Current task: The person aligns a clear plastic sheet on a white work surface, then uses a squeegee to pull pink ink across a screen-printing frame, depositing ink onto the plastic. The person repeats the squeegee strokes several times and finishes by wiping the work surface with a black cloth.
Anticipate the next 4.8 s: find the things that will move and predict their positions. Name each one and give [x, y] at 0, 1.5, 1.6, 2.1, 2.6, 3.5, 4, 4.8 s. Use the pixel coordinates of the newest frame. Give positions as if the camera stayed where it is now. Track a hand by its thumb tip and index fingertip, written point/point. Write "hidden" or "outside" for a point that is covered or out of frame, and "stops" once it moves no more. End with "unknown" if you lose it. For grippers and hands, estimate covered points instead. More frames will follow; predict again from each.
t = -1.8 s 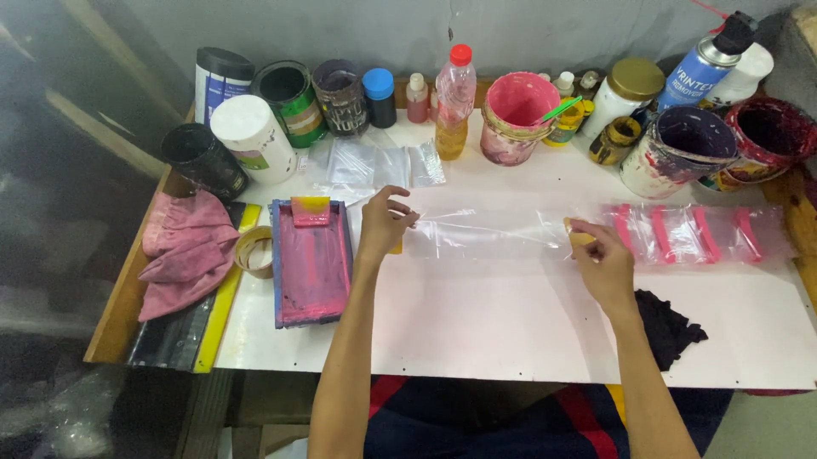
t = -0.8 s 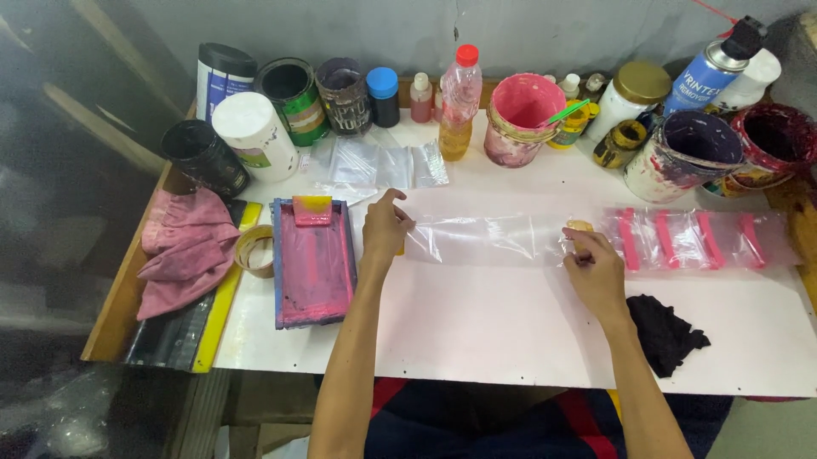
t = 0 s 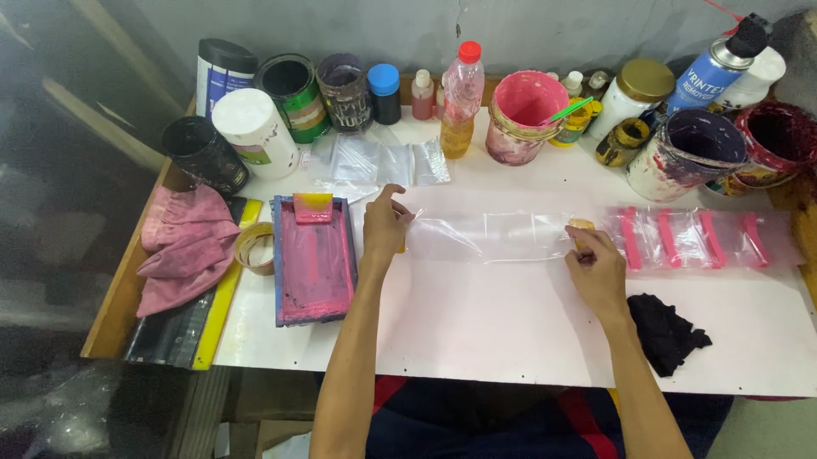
left hand: [410, 218]/[404, 194] [399, 217]/[400, 194] [404, 217]/[404, 195] [434, 246]/[432, 219] [431, 247]/[430, 218] [450, 240]/[443, 211] [431, 239]/[422, 213] [416, 245]/[415, 218]
right hand: [572, 256]/[566, 230] [590, 248]/[583, 228] [597, 243]/[591, 227] [578, 248]/[587, 228] [586, 252]/[589, 237] [518, 249]/[517, 220] [551, 235]/[567, 213] [557, 237]/[571, 219]

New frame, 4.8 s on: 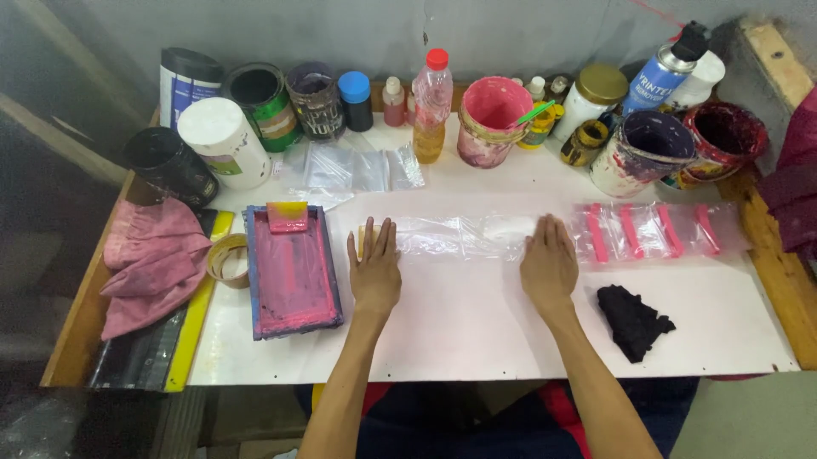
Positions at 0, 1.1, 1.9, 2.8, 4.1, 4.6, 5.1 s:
blue screen-printing frame with pink ink: [294, 272] [294, 272] [294, 272] [304, 269] [400, 253] stops
left hand: [393, 254]/[391, 227] [376, 256]/[376, 227] [308, 261]/[286, 227] [265, 277]/[244, 250] [356, 266]/[350, 238] [368, 265]/[364, 253] [367, 264]/[363, 251]
right hand: [529, 240]/[542, 222] [462, 251]/[464, 244] [410, 251]/[396, 234] [331, 282]/[340, 271] [428, 267]/[433, 256] [432, 261]/[437, 250] [434, 259]/[437, 249]

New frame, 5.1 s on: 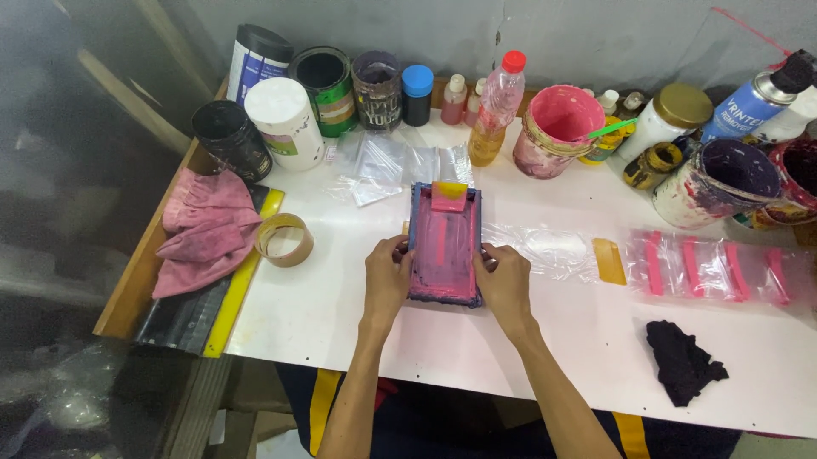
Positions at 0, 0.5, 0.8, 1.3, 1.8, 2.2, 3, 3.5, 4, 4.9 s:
left hand: [411, 252]/[408, 239] [411, 252]/[408, 243] [413, 253]/[409, 243] [413, 253]/[409, 243] [414, 255]/[408, 244] [414, 255]/[410, 245] [415, 254]/[411, 245] [415, 253]/[410, 244] [439, 287]/[416, 229] [431, 313]/[405, 226]
right hand: [476, 257]/[480, 247] [524, 257]/[518, 248] [480, 273]/[484, 263] [479, 272]/[480, 262] [475, 273]/[480, 258] [476, 273]/[480, 258] [482, 268]/[483, 253] [479, 270]/[482, 254] [481, 267]/[483, 254] [460, 199]/[457, 180]

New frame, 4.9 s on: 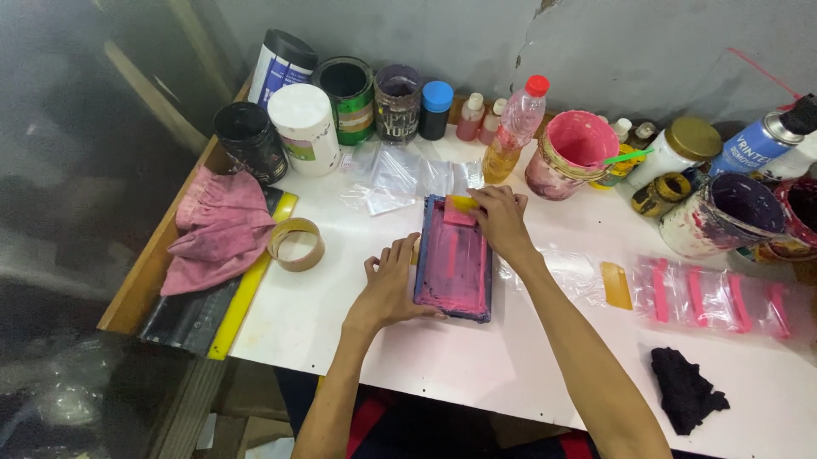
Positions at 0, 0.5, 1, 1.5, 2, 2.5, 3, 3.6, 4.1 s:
small yellow squeegee: [461, 209] [460, 213] [456, 227] [457, 226] [452, 221] [446, 255] [445, 274] [443, 217] [437, 294]
left hand: [439, 321]/[418, 233] [439, 322]/[421, 242] [441, 322]/[424, 246] stops
right hand: [469, 211]/[467, 192] [472, 219]/[464, 200] [466, 230]/[458, 227] [467, 231]/[459, 225] [462, 224]/[452, 219] [458, 260]/[450, 255] [462, 280]/[451, 273] [454, 220]/[444, 218] [455, 300]/[445, 300]

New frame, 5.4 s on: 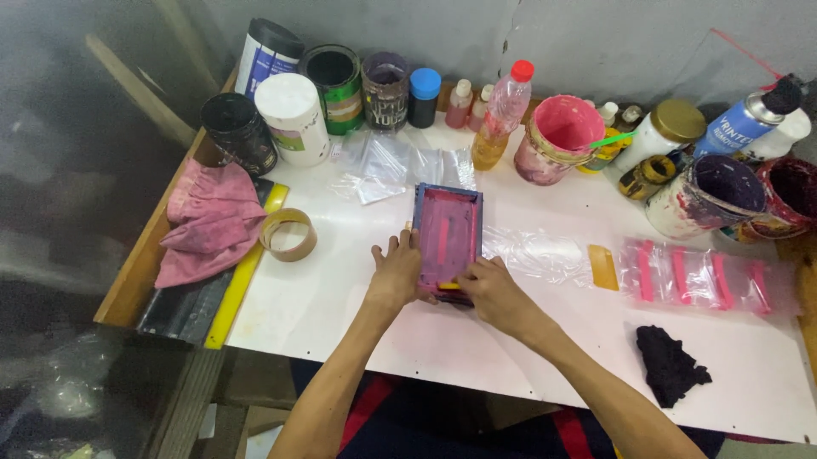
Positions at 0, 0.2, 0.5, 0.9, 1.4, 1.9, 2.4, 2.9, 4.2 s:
small yellow squeegee: [449, 286] [450, 263] [444, 198] [429, 244] [441, 263] [454, 195] [481, 192] [534, 174] [534, 174]
left hand: [428, 307]/[416, 234] [428, 307]/[416, 234] [427, 305]/[415, 234] [430, 307]/[416, 234] [429, 303]/[417, 233] [434, 306]/[420, 233] [456, 299]/[428, 233] [432, 245]/[420, 224] [429, 240]/[426, 239]
right hand: [467, 289]/[461, 292] [465, 264]/[455, 261] [457, 204]/[451, 198] [455, 251]/[445, 246] [456, 260]/[449, 257] [464, 201]/[456, 190] [466, 197]/[461, 181] [506, 239]/[499, 220] [494, 258]/[491, 238]

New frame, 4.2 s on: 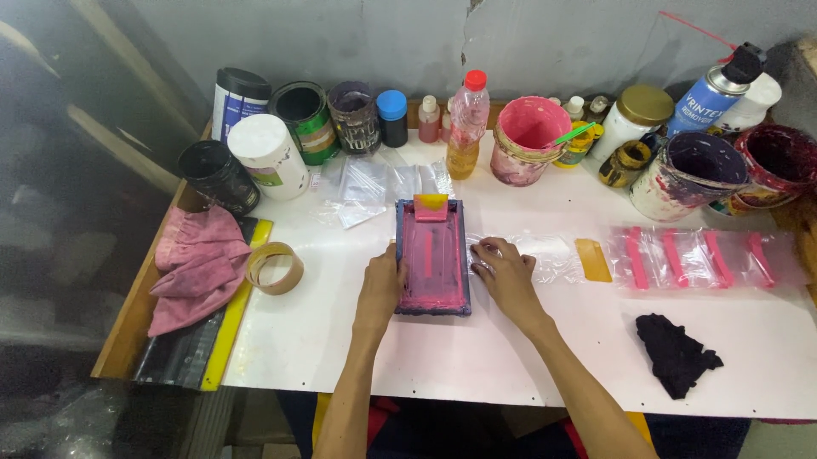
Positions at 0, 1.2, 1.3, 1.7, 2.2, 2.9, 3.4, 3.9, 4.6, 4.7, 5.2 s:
blue screen-printing frame with pink ink: [431, 256] [437, 232] [453, 230] [516, 260] [509, 262] [477, 255] [472, 257] stops
left hand: [403, 260]/[402, 259] [407, 243]/[405, 233] [419, 237]/[416, 230] [476, 281]/[473, 251] [411, 267]/[422, 242] [401, 269]/[412, 242] [403, 265]/[415, 244] [404, 265]/[415, 244] [414, 256]/[432, 237] [422, 255]/[435, 237] [441, 262]/[442, 247]
right hand: [475, 269]/[470, 250] [496, 237]/[486, 240] [519, 227]/[503, 219] [544, 275]/[555, 259] [541, 272]/[545, 261] [507, 263]/[509, 258] [501, 265]/[503, 261] stops

